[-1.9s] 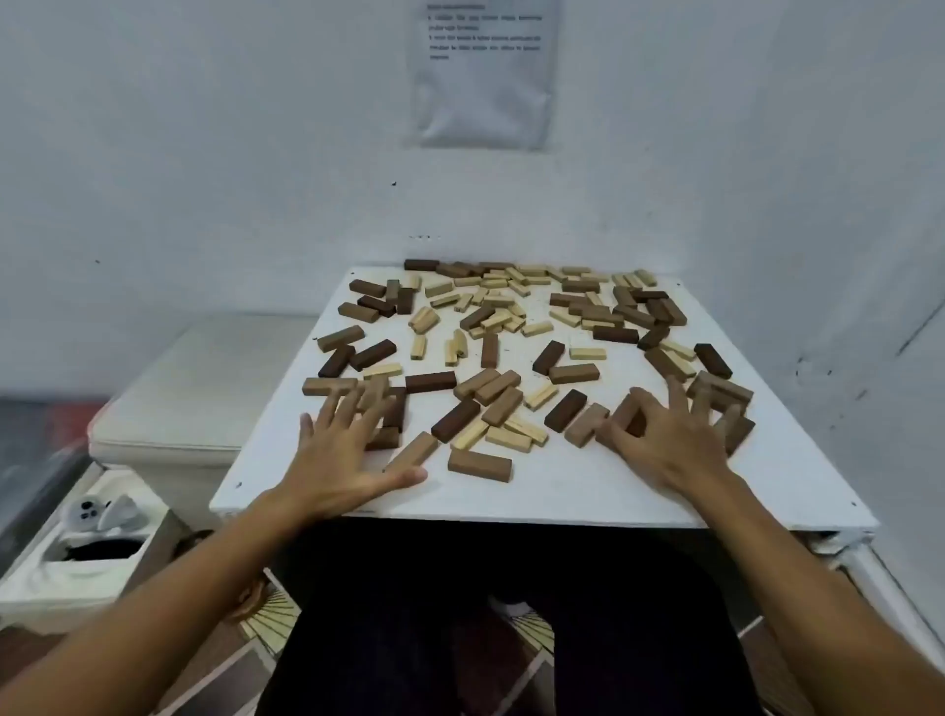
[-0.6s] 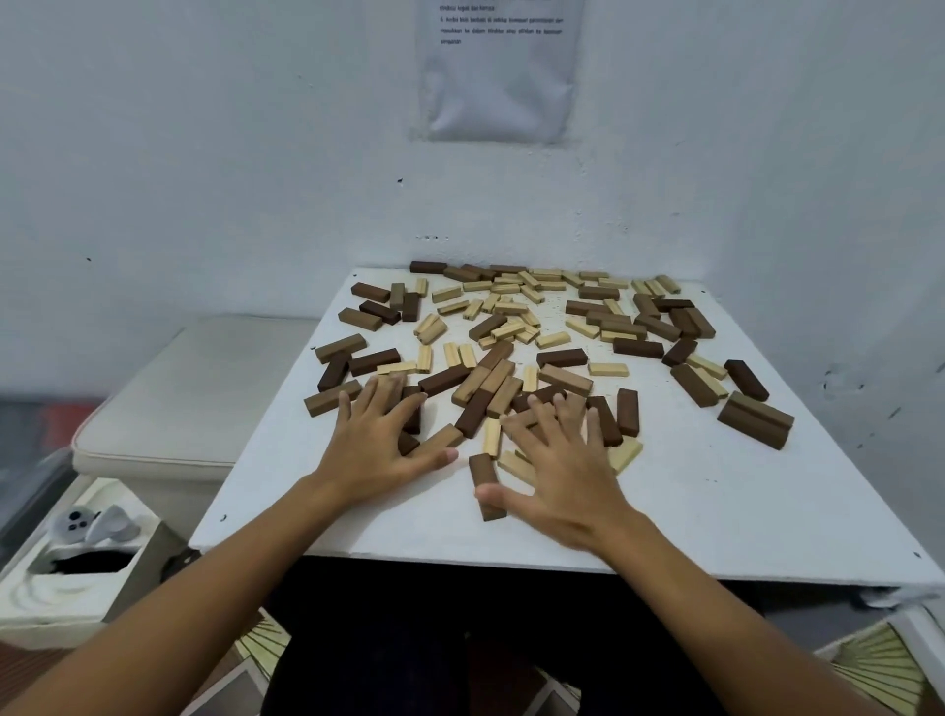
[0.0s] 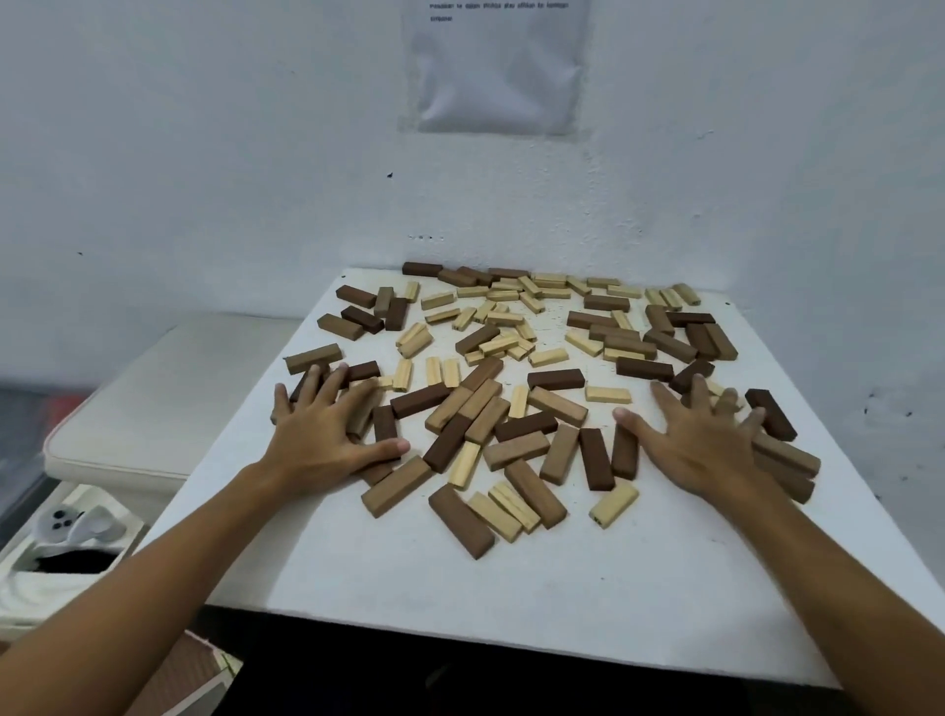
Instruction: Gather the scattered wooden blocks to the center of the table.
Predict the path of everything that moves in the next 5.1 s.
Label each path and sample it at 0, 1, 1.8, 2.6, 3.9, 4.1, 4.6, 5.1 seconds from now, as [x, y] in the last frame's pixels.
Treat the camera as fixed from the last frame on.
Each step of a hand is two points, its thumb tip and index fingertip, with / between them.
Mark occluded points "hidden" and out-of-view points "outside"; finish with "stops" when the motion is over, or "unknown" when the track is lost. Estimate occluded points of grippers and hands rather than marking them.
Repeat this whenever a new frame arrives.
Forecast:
pile of wooden blocks: [517, 381] [509, 379] [503, 372] [507, 336] [510, 342] [502, 331] [499, 325] [500, 317]
left hand: [403, 442]/[376, 376] [364, 370]/[338, 353] [473, 550]/[477, 435] [400, 298]/[379, 282] [414, 461]/[421, 360] [436, 398]/[424, 358] [497, 334]/[495, 310] [498, 386]/[490, 356]
right hand: [624, 408]/[658, 380] [675, 382]/[708, 359] [517, 544]/[527, 437] [613, 303]/[633, 293] [545, 461]/[553, 371] [548, 397]/[552, 364] [535, 287]/[537, 274] [508, 362]/[520, 340]

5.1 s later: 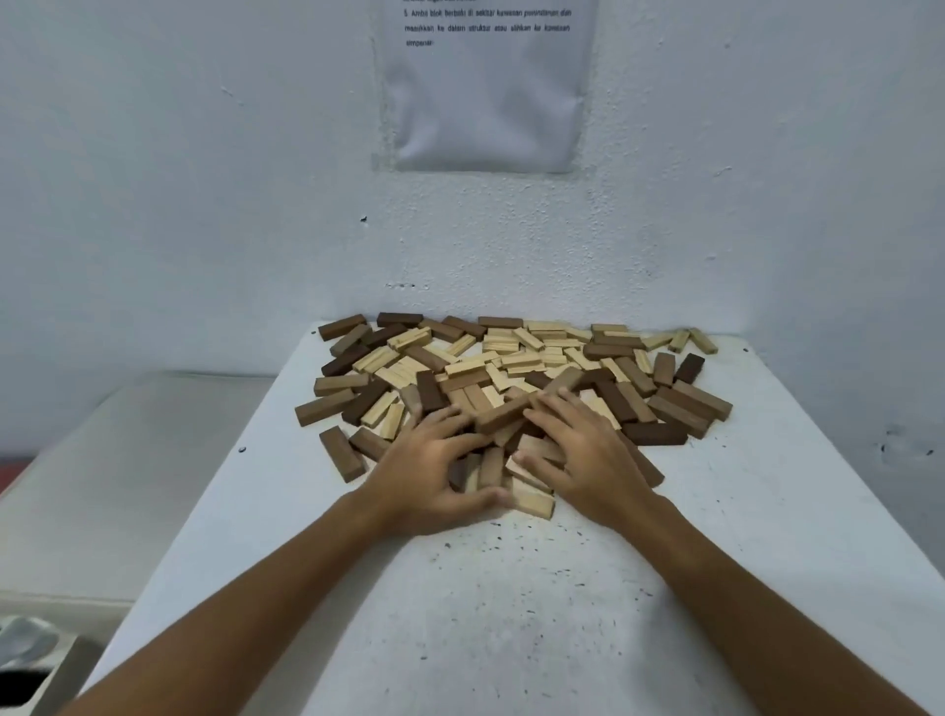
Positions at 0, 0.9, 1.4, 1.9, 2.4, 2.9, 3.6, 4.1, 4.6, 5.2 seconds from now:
pile of wooden blocks: [502, 391] [504, 397] [488, 406] [490, 409] [484, 419] [484, 417] [476, 418] [480, 417] [486, 417] [490, 414]
left hand: [508, 490]/[491, 436] [417, 349]/[392, 353] [489, 385]/[483, 352] [495, 460]/[475, 386] [389, 337]/[372, 318] [399, 346]/[371, 324] [444, 407]/[424, 383] [447, 493]/[454, 402] [452, 509]/[457, 425] [456, 486]/[449, 446]
right hand: [516, 451]/[525, 412] [641, 357]/[644, 346] [564, 353]/[552, 338] [526, 402]/[532, 385] [640, 332]/[646, 321] [644, 338]/[654, 343] [525, 390]/[530, 364] [504, 465]/[489, 402] [496, 575]/[466, 468] [469, 553]/[457, 473]

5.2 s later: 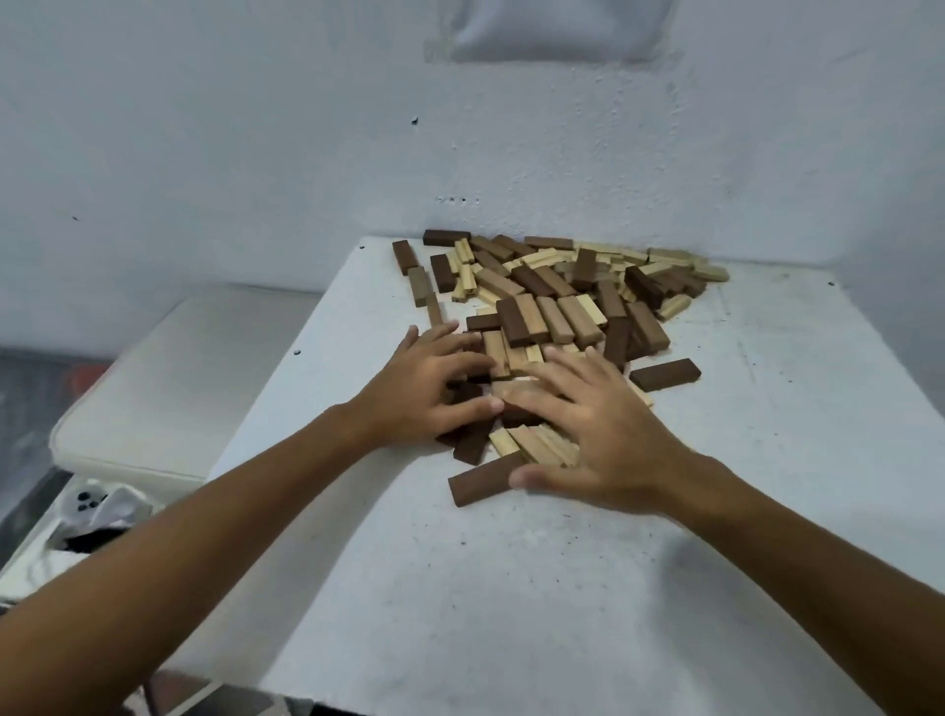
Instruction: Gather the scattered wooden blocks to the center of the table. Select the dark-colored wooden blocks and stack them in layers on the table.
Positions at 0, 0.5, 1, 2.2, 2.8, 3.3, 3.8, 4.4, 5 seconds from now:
pile of wooden blocks: [539, 332] [529, 327] [534, 312] [543, 316] stops
dark brown wooden block: hidden hidden hidden [477, 380] [479, 399] [503, 393] [502, 396] [476, 405] [422, 590]
dark brown wooden block: hidden hidden hidden [559, 335] [559, 335] [559, 335] [559, 335] [565, 336] [500, 567]
dark brown wooden block: hidden hidden hidden [621, 404] [612, 412] [610, 405] [621, 376] [601, 300] [522, 532]
left hand: [500, 399]/[493, 364] [445, 490]/[438, 370] [503, 379]/[489, 349] [516, 394]/[510, 329] [460, 450]/[462, 392] [525, 406]/[550, 362] [523, 425]/[523, 368] [488, 438]/[492, 376] [432, 648]/[448, 548]
right hand: [510, 460]/[501, 388] [530, 427]/[542, 357] [533, 357]/[543, 315] [579, 324]/[586, 285] [625, 449]/[607, 420] [605, 408]/[611, 401] [613, 390]/[604, 354] [569, 316]/[587, 306] [492, 568]/[508, 569]

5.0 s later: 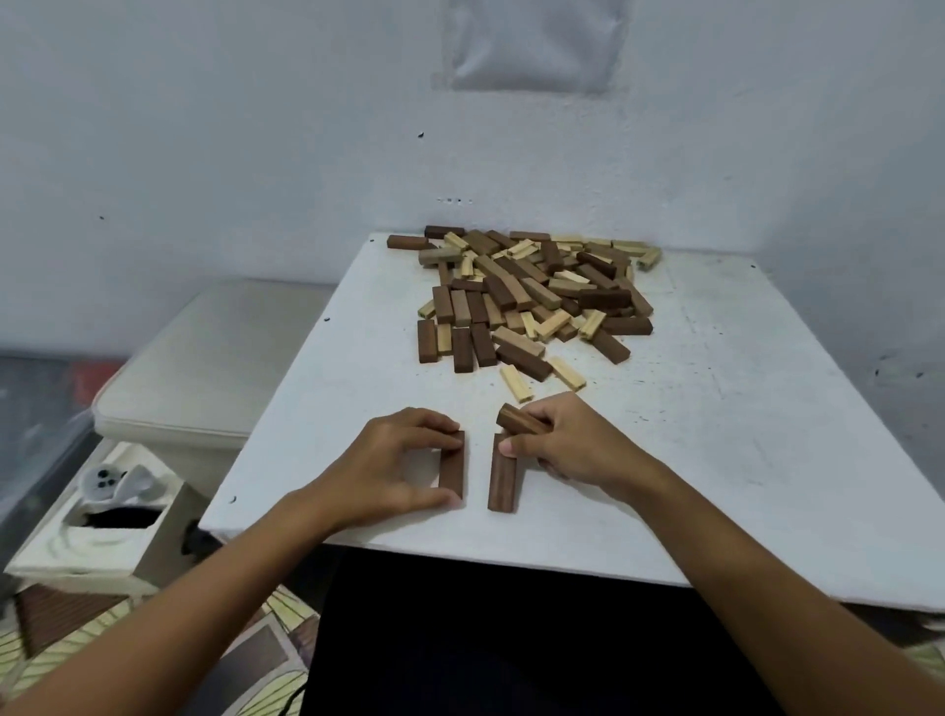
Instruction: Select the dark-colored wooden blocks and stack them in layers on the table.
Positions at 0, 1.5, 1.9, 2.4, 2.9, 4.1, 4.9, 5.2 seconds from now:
dark brown wooden block: [452, 465] [417, 473] [415, 470] [417, 470] [417, 456] [399, 432] stops
dark brown wooden block: [503, 472] [445, 467] [442, 466] [443, 468] [442, 457] [422, 432] stops
dark brown wooden block: [523, 424] [467, 467] [463, 464] [466, 467] [462, 455] [444, 428] stops
dark brown wooden block: [524, 360] [524, 360] [524, 360] [524, 360] [524, 360] [524, 360] [521, 364] [545, 326]
left hand: [464, 495]/[467, 442] [441, 514]/[434, 419] [443, 507]/[428, 403] [443, 507]/[429, 405] [440, 493]/[428, 396] [420, 467]/[414, 382] [472, 371]/[467, 332] [475, 366]/[470, 331]
right hand: [502, 449]/[513, 453] [466, 504]/[451, 442] [459, 501]/[446, 420] [453, 503]/[440, 423] [446, 491]/[435, 414] [431, 461]/[421, 387] [520, 361]/[516, 338] [541, 342]/[540, 332]

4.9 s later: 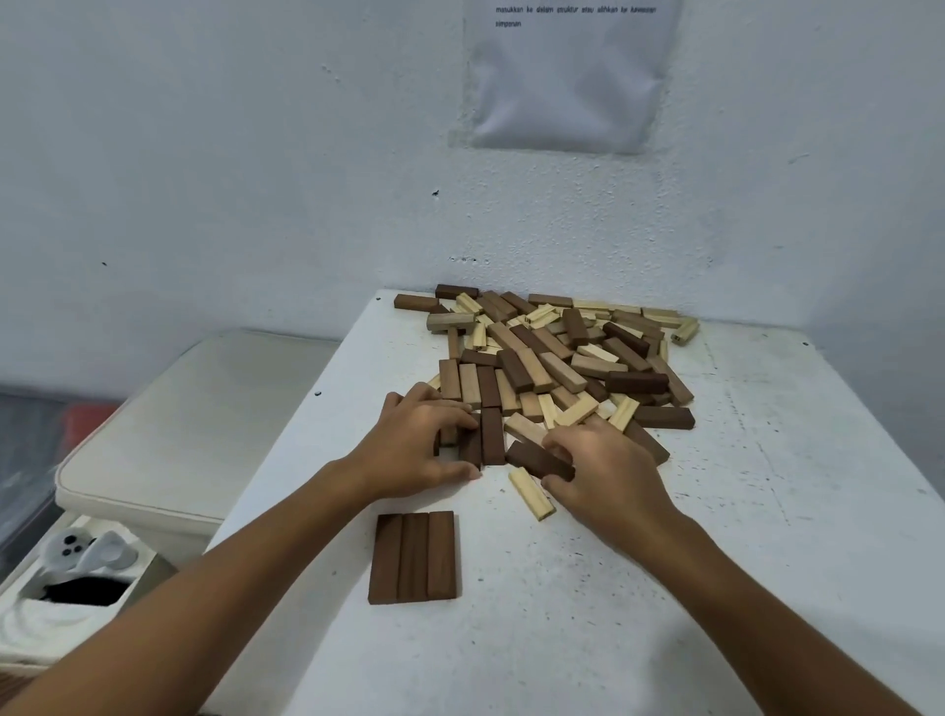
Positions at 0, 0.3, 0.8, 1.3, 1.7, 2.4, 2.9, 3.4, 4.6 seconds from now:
dark brown wooden block: [470, 443] [473, 439] [427, 430] [421, 437] [485, 549] [556, 646] [565, 607] [589, 642] [587, 619]
dark brown wooden block: [493, 435] [493, 435] [490, 449] [518, 492] [547, 537] [590, 642] [583, 638] [604, 690] [592, 666]
dark brown wooden block: [540, 462] [571, 419] [486, 420] [479, 418] [566, 541] [629, 662] [608, 674] outside [593, 711]
left hand: [482, 470]/[478, 417] [485, 468]/[481, 416] [441, 456]/[436, 408] [436, 471]/[430, 419] [505, 599]/[498, 505] [576, 699]/[569, 591] [610, 703]/[585, 551] outside/[595, 524] outside/[567, 608]
right hand: [539, 461]/[535, 431] [565, 441]/[564, 428] [479, 424]/[504, 425] [480, 426]/[496, 428] [531, 537]/[570, 534] [599, 612]/[607, 574] [598, 644]/[637, 634] [672, 579]/[661, 565] outside/[599, 589]

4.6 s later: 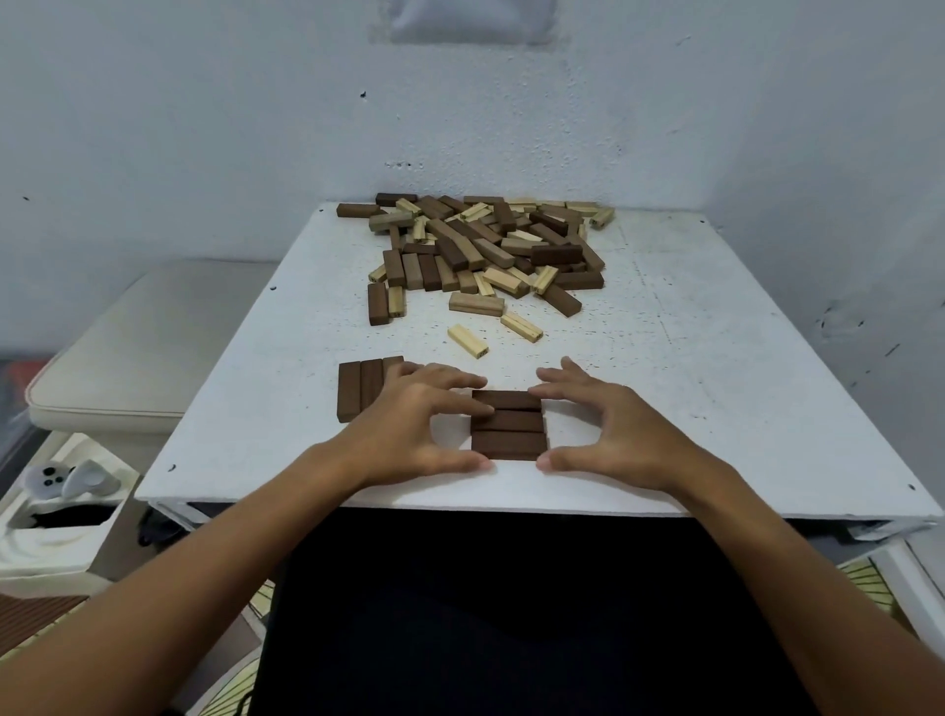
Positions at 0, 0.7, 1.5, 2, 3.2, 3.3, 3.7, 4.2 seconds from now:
left hand: [493, 456]/[495, 406] [493, 454]/[496, 412] [499, 457]/[497, 386] [498, 453]/[497, 390] [516, 407]/[494, 322] [481, 363]/[478, 313] [469, 344]/[463, 322] [495, 461]/[498, 389]
right hand: [530, 460]/[518, 387] [529, 461]/[522, 390] [522, 461]/[512, 392] [519, 461]/[515, 396] [550, 366]/[543, 328] [595, 335]/[565, 313] [578, 352]/[559, 322] [528, 463]/[518, 385]

